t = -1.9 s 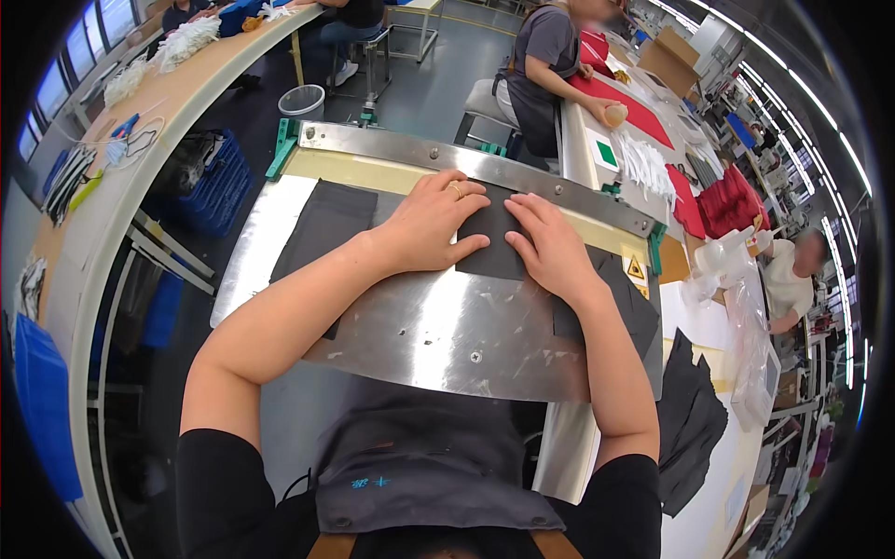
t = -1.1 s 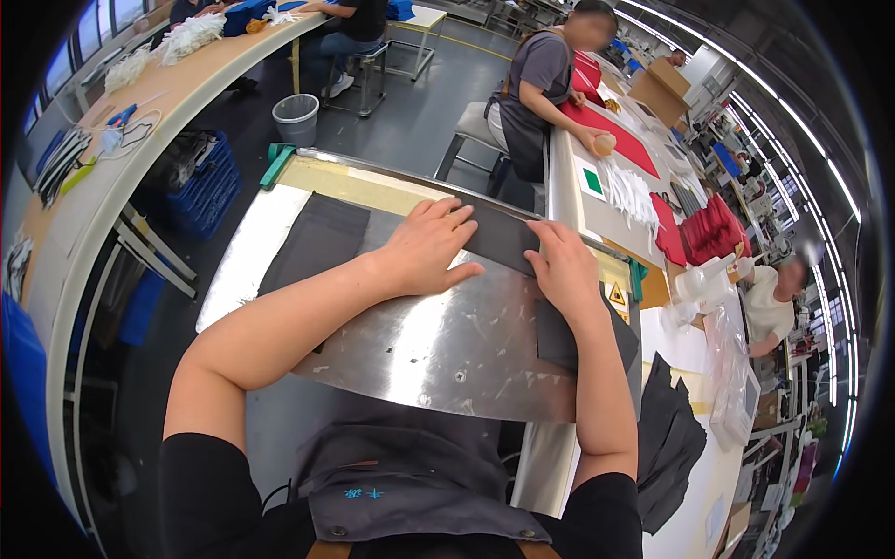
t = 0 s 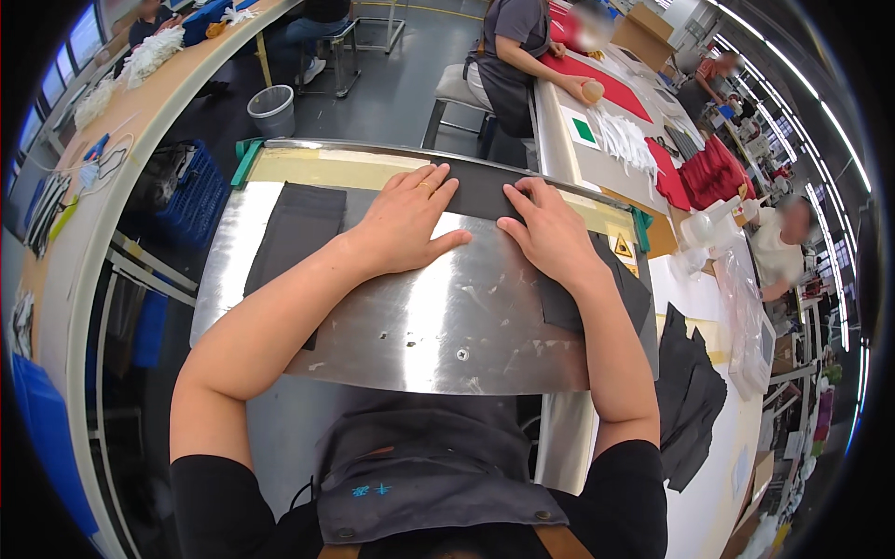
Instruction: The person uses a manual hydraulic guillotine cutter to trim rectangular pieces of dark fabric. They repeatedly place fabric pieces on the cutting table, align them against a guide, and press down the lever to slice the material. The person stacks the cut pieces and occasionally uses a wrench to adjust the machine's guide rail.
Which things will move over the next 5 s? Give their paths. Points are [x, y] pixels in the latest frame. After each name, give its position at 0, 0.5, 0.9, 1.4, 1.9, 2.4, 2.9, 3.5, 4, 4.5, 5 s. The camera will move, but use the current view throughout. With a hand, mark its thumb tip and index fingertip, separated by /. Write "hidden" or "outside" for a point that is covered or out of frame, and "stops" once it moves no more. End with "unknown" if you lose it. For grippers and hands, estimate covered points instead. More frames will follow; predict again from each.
dark rectangular fabric piece: [481, 190] [476, 195] [524, 199] [565, 245] [605, 298] hidden hidden hidden hidden hidden hidden
dark fabric piece with white label: [298, 245] [298, 245] [298, 245] [299, 275] [241, 174] [436, 218] [457, 221] [465, 216] [461, 219] [470, 240] [468, 216]
left hand: [462, 236]/[449, 181] [452, 230]/[446, 184] [366, 232]/[331, 206] [340, 229]/[313, 242] [270, 66]/[257, 105] [428, 211]/[432, 189] [449, 227]/[439, 181] [457, 223]/[442, 176] [451, 223]/[441, 176] [444, 238]/[469, 230] [445, 219]/[446, 191]
right hand: [502, 223]/[512, 191] [499, 221]/[509, 198] [574, 211]/[584, 208] [446, 311]/[438, 281] [304, 320]/[281, 274] [456, 226]/[456, 205] [484, 226]/[487, 191] unknown

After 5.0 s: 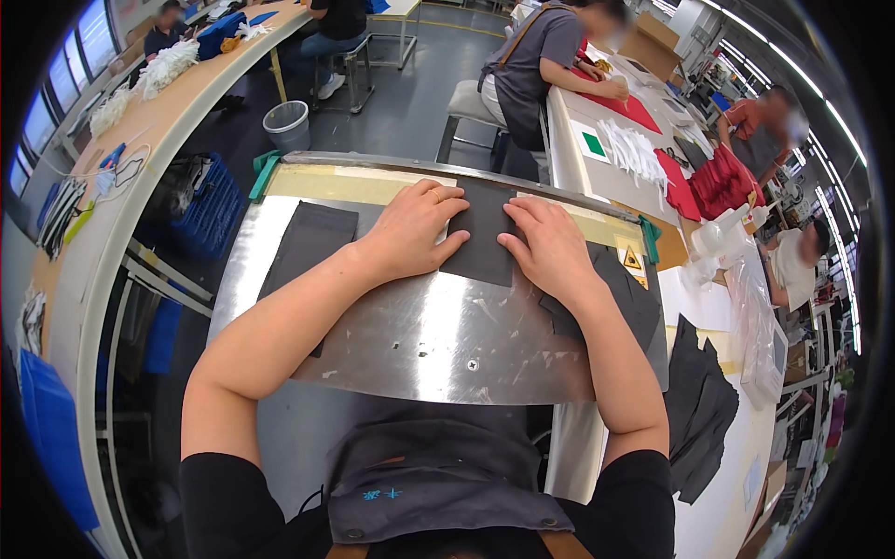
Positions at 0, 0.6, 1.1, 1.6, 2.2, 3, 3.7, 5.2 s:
dark fabric piece with white label: [481, 231] [485, 227] [483, 233] [487, 236] [490, 207] [483, 204] [483, 207] [482, 247]
left hand: [458, 233]/[459, 206] [464, 238]/[460, 194] [465, 239]/[463, 199] [482, 264]/[461, 215] [466, 242]/[457, 198] [456, 227]/[450, 189] [461, 239]/[449, 194] [472, 291]/[455, 221]
right hand: [505, 238]/[510, 207] [505, 235]/[511, 203] [502, 236]/[506, 205] [510, 222]/[510, 193] [525, 225]/[524, 200] [507, 235]/[514, 203] [506, 242]/[514, 210] [494, 241]/[500, 202]

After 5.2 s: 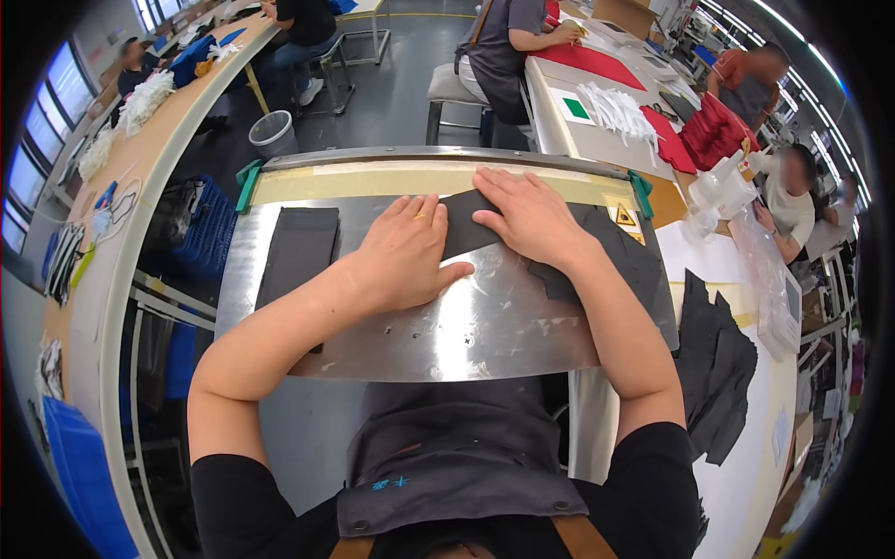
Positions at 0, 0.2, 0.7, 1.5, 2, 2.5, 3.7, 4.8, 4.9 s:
dark fabric piece with white label: [467, 224] [468, 223] [465, 253] [475, 290] [476, 316] [456, 283] [450, 292] [614, 264] [597, 264]
left hand: [462, 269]/[436, 202] [464, 291]/[438, 207] [477, 372]/[436, 278] [450, 375]/[440, 314] [425, 374]/[427, 337] [428, 333]/[409, 347] [363, 335]/[330, 286] [300, 268]/[290, 270] [296, 268]/[284, 272]
right hand: [478, 215]/[479, 176] [479, 218]/[483, 176] [437, 284]/[420, 240] [468, 300]/[447, 254] [475, 381]/[473, 302] [449, 243]/[443, 219] [457, 373]/[465, 302] [575, 237]/[581, 200] [533, 249]/[534, 202]

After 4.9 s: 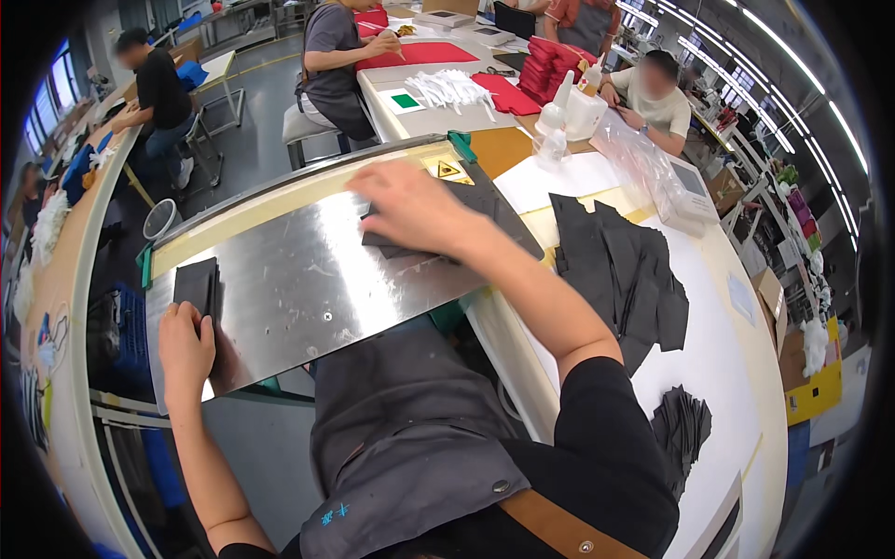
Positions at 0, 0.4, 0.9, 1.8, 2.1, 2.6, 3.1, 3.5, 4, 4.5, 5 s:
dark fabric piece with white label: [196, 307] [153, 329] [272, 252] [305, 220] [305, 220] [306, 222] [302, 228] [300, 224] [309, 219] [308, 220] [315, 229]
left hand: [199, 318]/[191, 324] [132, 318]/[138, 315] [271, 213]/[263, 234] [306, 232]/[281, 205] [304, 231]/[279, 203] [306, 234]/[279, 204] [299, 238]/[289, 216] [289, 237]/[301, 225] [300, 230]/[283, 202] [300, 230]/[283, 204] [306, 238]/[293, 208]
right hand: [365, 227]/[351, 190] [220, 363]/[195, 326] [257, 383]/[243, 370] [325, 220]/[318, 193] [323, 218]/[316, 189] [324, 219]/[318, 190] [320, 221]/[318, 202] [323, 225]/[312, 203] [329, 218]/[323, 190] [327, 220]/[324, 189] [331, 217]/[313, 197]

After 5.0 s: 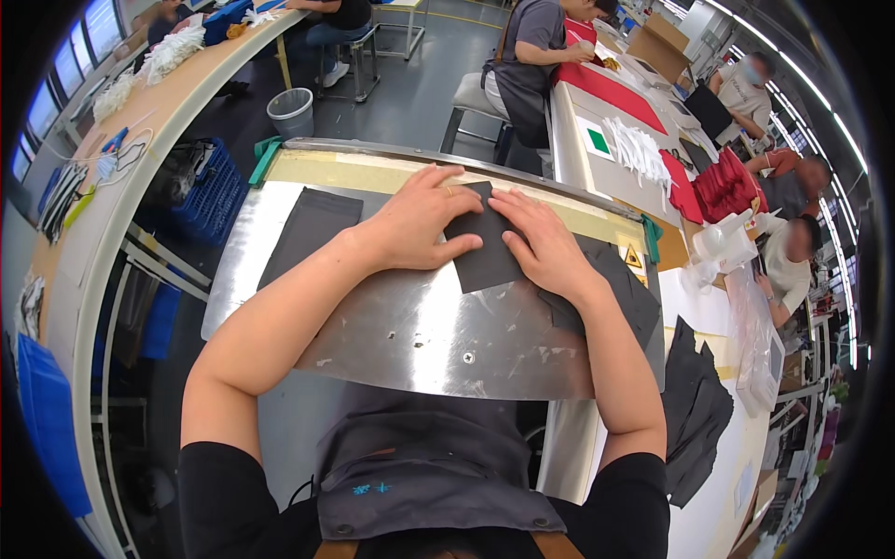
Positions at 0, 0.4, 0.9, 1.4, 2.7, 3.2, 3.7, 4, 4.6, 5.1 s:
dark fabric piece with white label: [484, 238] [483, 202] [488, 197] [492, 200] [485, 205] [510, 216] [587, 283] stops
dark rectangular fabric piece: [312, 246] [312, 246] [312, 246] [312, 246] [312, 246] [312, 246] [312, 246] [312, 246] [307, 258] [293, 258]
stack of dark fabric pieces: [310, 249] [310, 249] [310, 249] [310, 249] [310, 249] [310, 249] [310, 249] [310, 249] [310, 249] [327, 265]
left hand: [472, 242]/[473, 202] [470, 245]/[446, 201] [466, 227]/[454, 184] [460, 230]/[451, 187] [470, 234]/[450, 189] [451, 155]/[420, 169] [353, 235]/[329, 230] [345, 227]/[325, 229] [337, 213]/[319, 219] [301, 182]/[296, 204]
right hand: [506, 235]/[498, 202] [508, 237]/[512, 207] [513, 235]/[519, 200] [518, 225]/[539, 196] [512, 234]/[517, 207] [555, 222]/[565, 219] [577, 329]/[601, 276] [528, 299]/[548, 243] [550, 270]/[557, 227] [349, 339]/[329, 276]

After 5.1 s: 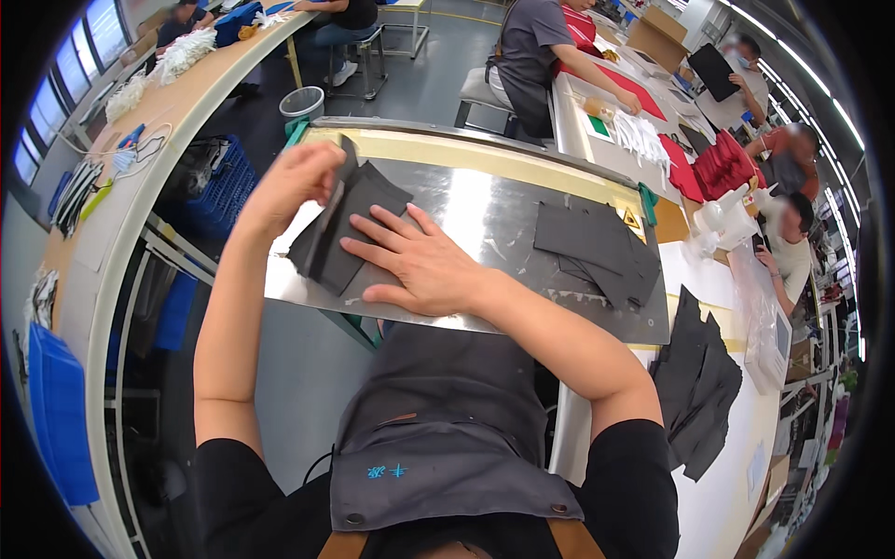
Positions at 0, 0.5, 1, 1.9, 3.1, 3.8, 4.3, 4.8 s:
dark rectangular fabric piece: [327, 210] [468, 193] [487, 188] [490, 188] [487, 192] [462, 184] [472, 180] [495, 185]
left hand: [335, 146]/[330, 165] [484, 147]/[476, 156] [468, 189]/[469, 164] [473, 194]/[470, 162] [469, 198]/[474, 174] [475, 224]/[479, 201] [467, 216]/[471, 180] [465, 195]/[470, 163]
right hand: [374, 289]/[357, 233] [393, 350]/[381, 328] [499, 203]/[505, 167] [502, 201]/[516, 166] [501, 203]/[511, 179] [504, 200]/[509, 172] [518, 187]/[518, 161] [510, 203]/[513, 173]

